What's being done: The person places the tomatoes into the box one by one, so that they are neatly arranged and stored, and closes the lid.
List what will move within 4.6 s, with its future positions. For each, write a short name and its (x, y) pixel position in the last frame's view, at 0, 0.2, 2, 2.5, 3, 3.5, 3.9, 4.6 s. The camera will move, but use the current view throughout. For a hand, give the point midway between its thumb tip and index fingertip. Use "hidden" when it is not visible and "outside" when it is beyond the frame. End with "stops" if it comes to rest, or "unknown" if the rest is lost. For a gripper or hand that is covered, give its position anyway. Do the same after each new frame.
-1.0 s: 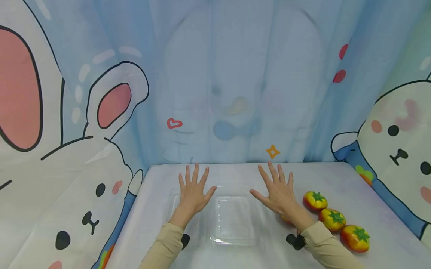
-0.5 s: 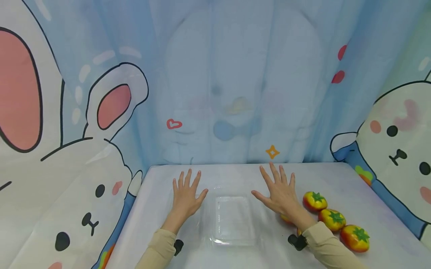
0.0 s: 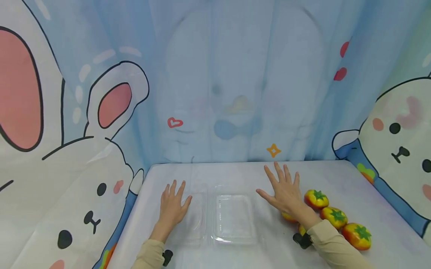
red-yellow toy tomato: (317, 200) (317, 200) (317, 200) (309, 195) (304, 192) (269, 174) (241, 177) (224, 189)
left hand: (200, 188) (197, 192) (183, 206) stops

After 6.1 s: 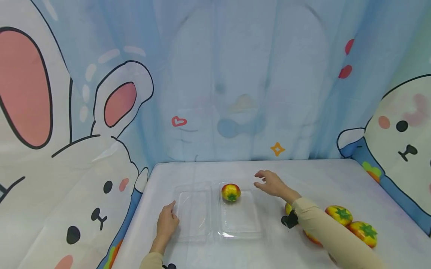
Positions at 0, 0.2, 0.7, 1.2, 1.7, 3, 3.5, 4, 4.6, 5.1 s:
red-yellow toy tomato: (292, 210) (292, 210) (298, 212) (297, 212) (289, 197) (246, 190) (246, 190) (239, 191) (232, 202) (230, 204)
right hand: (265, 180) (282, 189) (302, 202) (303, 204) (296, 191) (256, 189) (256, 189) (250, 190) (243, 200) (240, 202)

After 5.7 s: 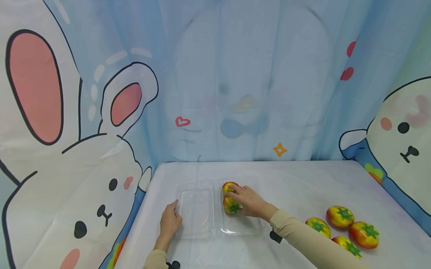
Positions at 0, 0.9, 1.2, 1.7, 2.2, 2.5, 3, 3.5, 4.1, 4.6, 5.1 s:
red-yellow toy tomato: (318, 228) (318, 228) (318, 228) (318, 228) (318, 233) (318, 233) (304, 217) (276, 194) (244, 209) (236, 216) (235, 218)
right hand: (242, 202) (247, 199) (255, 192) (296, 201) (318, 220) (316, 222) (307, 207) (283, 187) (253, 202) (246, 209) (245, 213)

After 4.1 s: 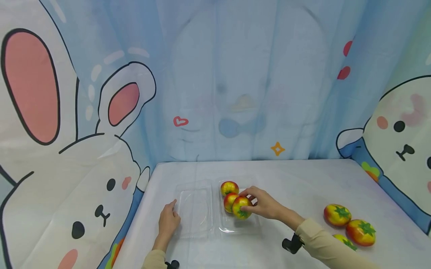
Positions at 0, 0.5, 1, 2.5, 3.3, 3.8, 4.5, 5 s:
red-yellow toy tomato: (242, 208) (235, 215) (234, 217) (234, 216) (231, 216) (231, 218) (234, 217) (240, 217)
right hand: (251, 201) (244, 208) (244, 212) (246, 209) (244, 210) (244, 213) (244, 211) (244, 207)

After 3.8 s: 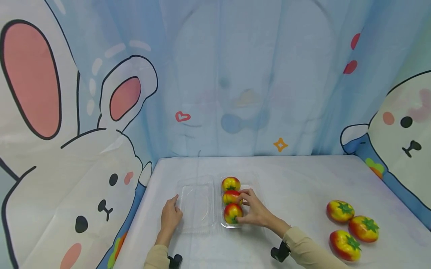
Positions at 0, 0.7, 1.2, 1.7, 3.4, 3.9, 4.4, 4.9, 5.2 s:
red-yellow toy tomato: (233, 213) (236, 213) (242, 213) stops
red-yellow toy tomato: (340, 211) (340, 211) (340, 211) (340, 211) (340, 211) (319, 202) (300, 193) (284, 185) (258, 181)
right hand: (246, 208) (247, 207) (246, 203) (252, 204) (336, 187) unknown

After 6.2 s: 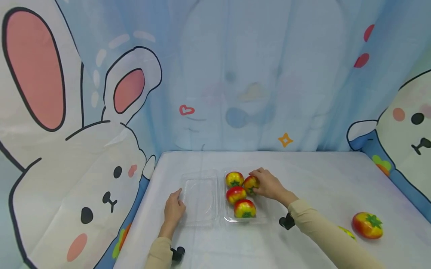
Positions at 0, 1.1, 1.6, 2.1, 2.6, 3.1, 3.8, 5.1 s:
red-yellow toy tomato: (368, 225) (368, 225) (331, 208) (305, 197) (287, 188) (259, 194) (256, 200) (256, 199)

